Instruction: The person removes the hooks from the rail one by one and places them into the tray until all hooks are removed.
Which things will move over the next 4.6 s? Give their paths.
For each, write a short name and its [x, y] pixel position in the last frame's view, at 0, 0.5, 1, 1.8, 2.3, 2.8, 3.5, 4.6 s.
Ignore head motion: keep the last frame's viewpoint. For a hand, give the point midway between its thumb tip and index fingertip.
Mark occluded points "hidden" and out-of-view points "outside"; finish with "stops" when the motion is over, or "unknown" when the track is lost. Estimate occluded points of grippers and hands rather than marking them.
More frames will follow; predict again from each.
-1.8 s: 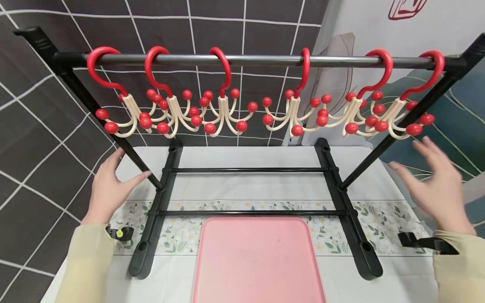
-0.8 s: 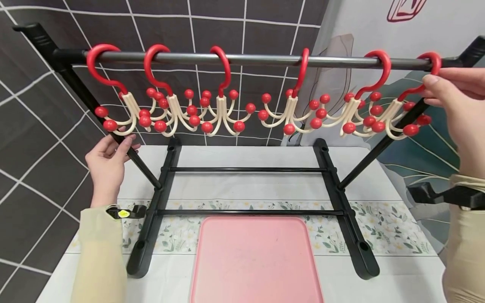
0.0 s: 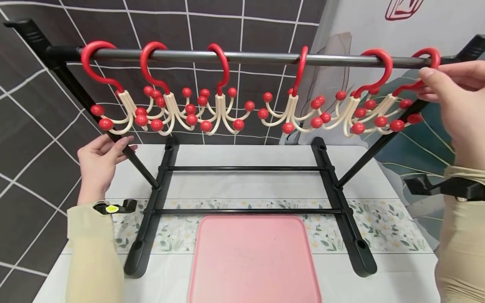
red and cream multi-prong hook: [390, 102] [396, 99] [386, 120] [318, 180] [264, 206] [228, 233] [219, 236] [220, 237]
right hand: [437, 63] [444, 63] [427, 90] [338, 170] [280, 199] [239, 227] [227, 233] [289, 174]

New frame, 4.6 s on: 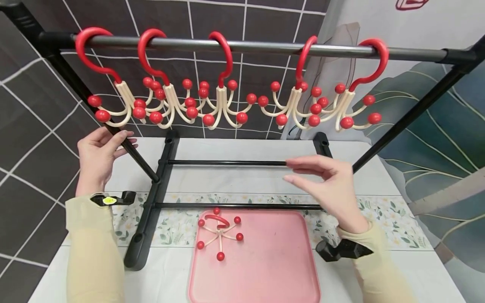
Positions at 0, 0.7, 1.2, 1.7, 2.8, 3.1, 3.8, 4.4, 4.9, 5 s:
red and cream multi-prong hook: [347, 98] [347, 98] [347, 98] [346, 97] [368, 88] [383, 88] [347, 144] [291, 194] [261, 229] [258, 230]
right hand: [292, 170] [386, 103] [400, 66] [393, 58] [420, 47] [439, 48] [384, 124] [306, 183] [273, 221] [270, 225]

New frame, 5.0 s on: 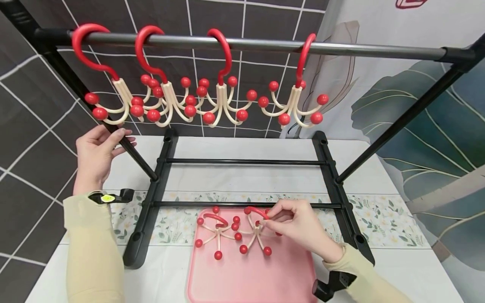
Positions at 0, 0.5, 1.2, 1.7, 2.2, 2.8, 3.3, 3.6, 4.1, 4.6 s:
red and cream multi-prong hook: [296, 93] [296, 93] [296, 93] [296, 93] [296, 93] [296, 93] [295, 92] [297, 93] [304, 93] [322, 84]
right hand: [269, 224] [261, 227] [276, 197] [323, 141] [342, 83] [314, 64] [313, 60] [302, 59] [326, 52] [364, 38]

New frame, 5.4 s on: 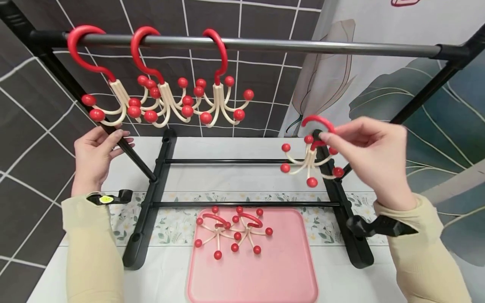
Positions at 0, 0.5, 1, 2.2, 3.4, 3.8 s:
red and cream multi-prong hook: [311, 153] [290, 197] [286, 221] [284, 230] stops
right hand: [333, 135] [304, 188] [302, 213] [306, 217] [292, 84] [263, 56]

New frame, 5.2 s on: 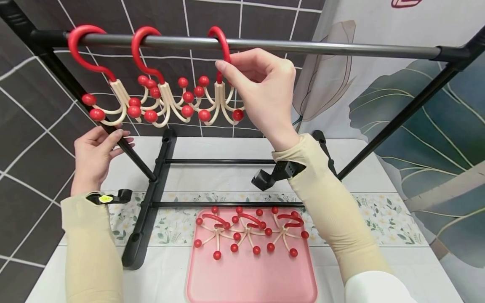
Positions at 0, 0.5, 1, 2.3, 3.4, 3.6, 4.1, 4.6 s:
red and cream multi-prong hook: [220, 89] [229, 82] [250, 83] [247, 160] [203, 246] [202, 264] [214, 273] [213, 272]
right hand: [225, 63] [237, 55] [267, 55] [258, 149] [216, 244] [214, 262] [218, 272] [218, 272]

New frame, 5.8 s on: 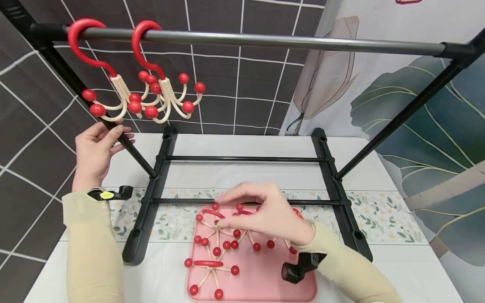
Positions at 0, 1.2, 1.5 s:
right hand: [222, 214] [148, 68] unknown

